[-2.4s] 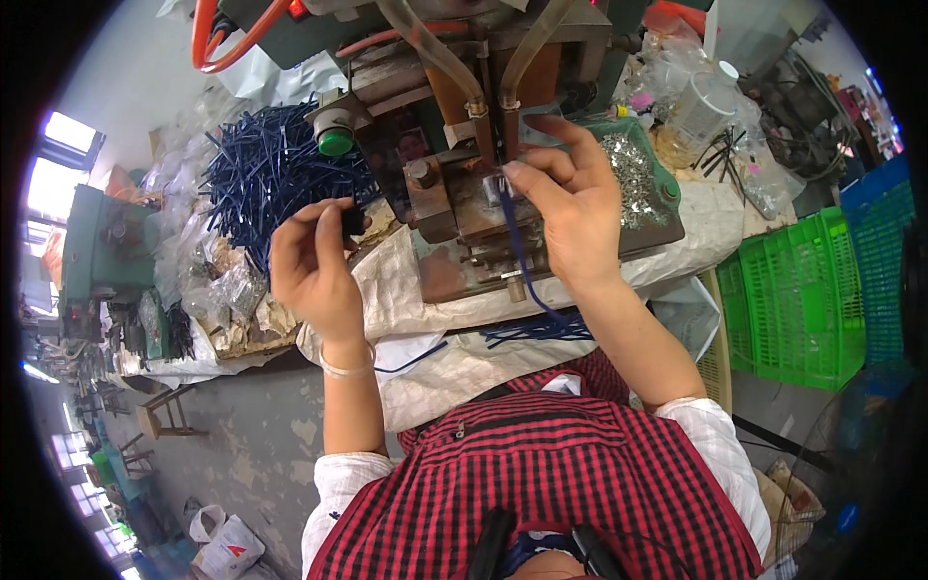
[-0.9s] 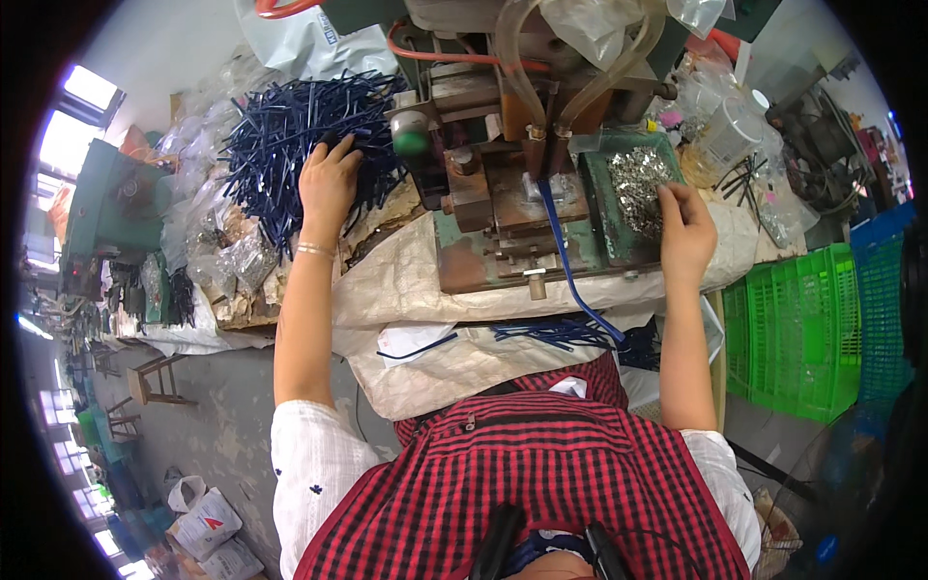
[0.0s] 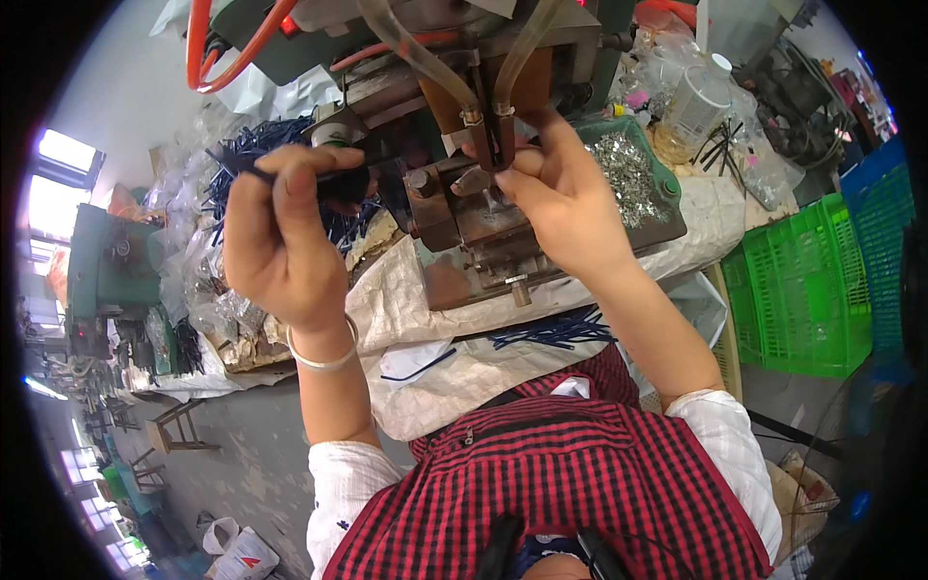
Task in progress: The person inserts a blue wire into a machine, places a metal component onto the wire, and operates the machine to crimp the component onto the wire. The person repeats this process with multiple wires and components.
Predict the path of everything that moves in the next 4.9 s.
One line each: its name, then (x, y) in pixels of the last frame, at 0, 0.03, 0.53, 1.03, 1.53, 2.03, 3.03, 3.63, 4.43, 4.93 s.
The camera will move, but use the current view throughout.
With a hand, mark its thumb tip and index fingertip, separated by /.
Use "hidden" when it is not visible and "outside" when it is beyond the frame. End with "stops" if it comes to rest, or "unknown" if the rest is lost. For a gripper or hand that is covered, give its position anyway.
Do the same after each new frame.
blue wire strip: (270, 175) (270, 193) (523, 249) (540, 270) (540, 270) (540, 270) hidden hidden hidden hidden
left hand: (288, 167)/(310, 171) (302, 182)/(324, 183) (545, 288)/(545, 275) (341, 289)/(340, 279) (359, 212)/(364, 195) (340, 207)/(335, 203) (308, 167)/(309, 157) (321, 161)/(311, 147) (298, 165)/(302, 156) (313, 159)/(310, 146)
right hand: (502, 185)/(503, 112) (504, 191)/(501, 113) (619, 179)/(625, 166) (610, 168)/(618, 163) (622, 166)/(624, 160) (591, 162)/(595, 142) (505, 160)/(519, 111) (608, 172)/(616, 166) (620, 156)/(612, 149) (505, 177)/(519, 130)

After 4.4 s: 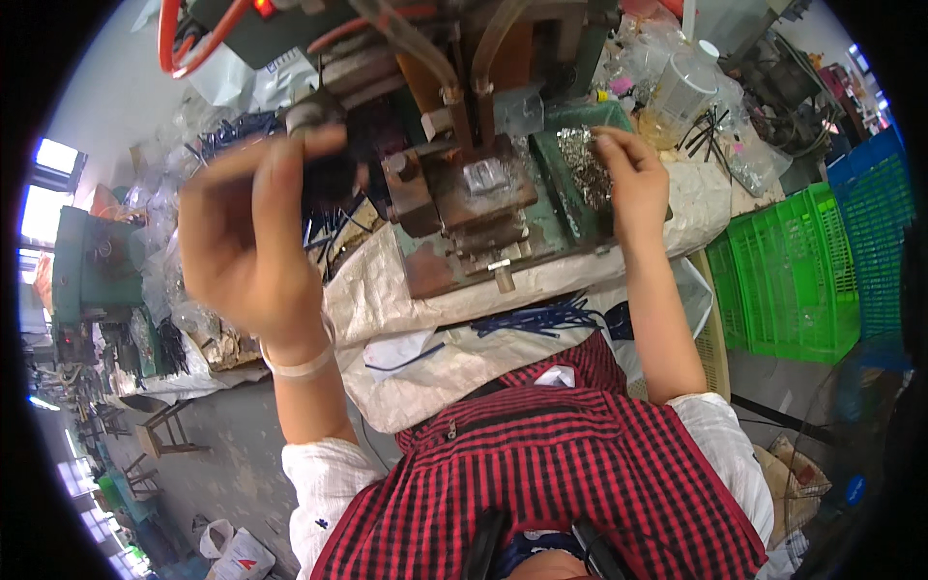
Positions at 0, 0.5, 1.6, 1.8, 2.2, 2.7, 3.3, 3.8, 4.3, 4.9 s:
blue wire strip: (246, 177) (250, 172) (521, 256) (521, 256) (521, 256) (521, 256) hidden hidden hidden hidden
blue wire strip: hidden hidden hidden hidden hidden (313, 218) (506, 223) (515, 257) stops
left hand: (273, 153)/(277, 144) (289, 147)/(286, 134) (454, 299)/(452, 290) (251, 267)/(244, 252) (313, 218)/(316, 204) (324, 211)/(326, 209) (507, 265)/(519, 259) (465, 285)/(472, 278) (302, 233)/(291, 231) (319, 236)/(318, 220)
right hand: (603, 143)/(596, 136) (486, 164)/(500, 116) (606, 135)/(604, 123) (613, 146)/(611, 134) (643, 188)/(642, 177) (504, 154)/(512, 120) (577, 165)/(580, 140) (584, 156)/(584, 140) (601, 150)/(602, 142) (503, 158)/(507, 128)

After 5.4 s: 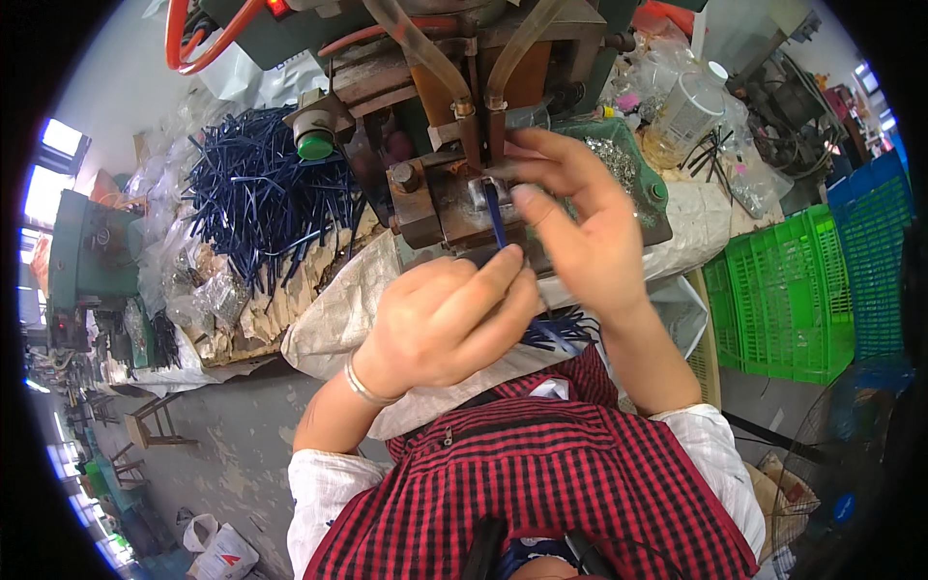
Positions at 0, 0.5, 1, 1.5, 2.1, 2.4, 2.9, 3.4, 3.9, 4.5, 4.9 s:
blue wire strip: (502, 242) (500, 243) (527, 275) (527, 275) hidden hidden hidden hidden hidden hidden hidden
blue wire strip: hidden hidden hidden (326, 232) (344, 281) (507, 273) (518, 270) (513, 271) (513, 271) (513, 271) hidden
blue wire strip: hidden hidden hidden hidden hidden hidden hidden hidden (313, 243) (339, 235) (496, 242)
left hand: (504, 298)/(518, 282) (515, 292)/(521, 281) (333, 182)/(323, 185) (318, 235)/(321, 218) (341, 259)/(340, 233) (496, 292)/(519, 258) (508, 273)/(523, 257) (243, 269)/(239, 258) (313, 243)/(307, 250) (325, 239)/(322, 228) (547, 286)/(538, 262)
right hand: (526, 189)/(531, 141) (563, 149)/(570, 149) (582, 161)/(585, 157) (606, 193)/(605, 178) (498, 190)/(512, 139) (603, 187)/(609, 172) (590, 178)/(598, 171) (611, 171)/(614, 157) (646, 211)/(646, 201) (495, 175)/(512, 131) (588, 184)/(593, 157)

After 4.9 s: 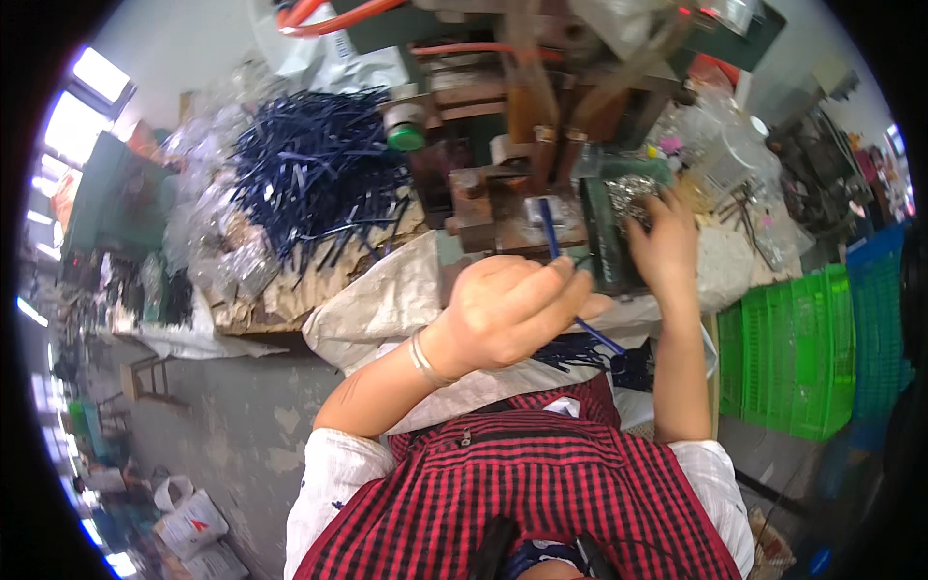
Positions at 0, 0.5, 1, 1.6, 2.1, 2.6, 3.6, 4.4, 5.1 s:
blue wire strip: (557, 258) (576, 293) (576, 293) (576, 293) hidden hidden hidden hidden hidden
blue wire strip: hidden hidden hidden (381, 226) (545, 259) (556, 284) (591, 291) hidden hidden
left hand: (589, 307)/(589, 283) (543, 294)/(533, 270) (372, 200)/(368, 188) (370, 212)/(372, 215) (548, 302)/(556, 293) (563, 291)/(574, 281) (369, 184)/(362, 164) (560, 299)/(571, 284) (514, 317)/(508, 309)
right hand: (633, 221)/(641, 196) (659, 213)/(661, 204) (669, 197)/(674, 186) (566, 200)/(586, 167) (594, 235)/(599, 181) (621, 188)/(630, 181) (642, 217)/(649, 197) (628, 226)/(631, 202) (649, 204)/(653, 197)

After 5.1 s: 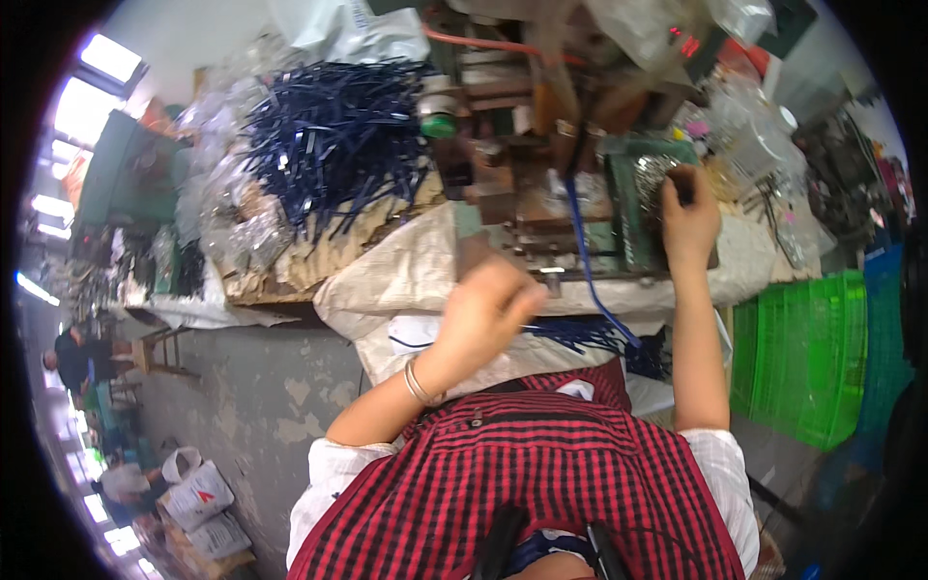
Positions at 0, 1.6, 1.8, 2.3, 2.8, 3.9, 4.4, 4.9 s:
blue wire strip: hidden hidden hidden hidden hidden (562, 251) (585, 271) (623, 244)
left hand: (526, 292)/(520, 282) (587, 257)/(590, 245) (583, 250)/(591, 243) (374, 224)/(371, 214) (376, 190)/(362, 192) (567, 249)/(581, 240) (575, 273)/(595, 260) (411, 209)/(409, 206)
right hand: (669, 181)/(673, 174) (657, 197)/(664, 177) (663, 199)/(672, 189) (669, 196)/(673, 189) (695, 206)/(691, 198) (637, 188)/(645, 157) (652, 188)/(653, 174) (681, 170)/(680, 158)

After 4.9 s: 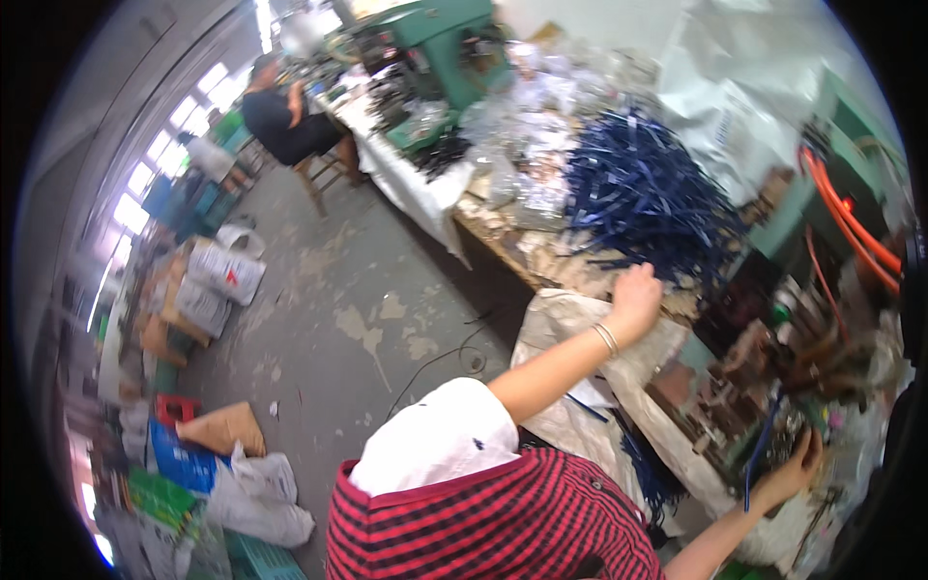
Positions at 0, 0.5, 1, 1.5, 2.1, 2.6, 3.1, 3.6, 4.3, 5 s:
blue wire strip: hidden (719, 292) (784, 283) (756, 441) (758, 447) (758, 447) (758, 447) hidden hidden hidden
blue wire strip: hidden hidden hidden hidden hidden (674, 298) (749, 315) (749, 445) stops
left hand: (647, 301)/(647, 298) (716, 293)/(717, 286) (788, 292)/(792, 291) (734, 454)/(748, 452) (702, 272)/(702, 267) (685, 278)/(688, 281) (745, 298)/(750, 299) (743, 449)/(756, 450) (653, 252)/(662, 246) (670, 276)/(674, 269)
right hand: (809, 438)/(814, 429) (810, 418)/(820, 408) (790, 397)/(815, 379) (782, 450)/(791, 448) (812, 435)/(818, 426) (790, 473)/(797, 464) (788, 390)/(809, 377) (782, 450)/(797, 444) (795, 436)/(797, 439) (793, 418)/(801, 409)

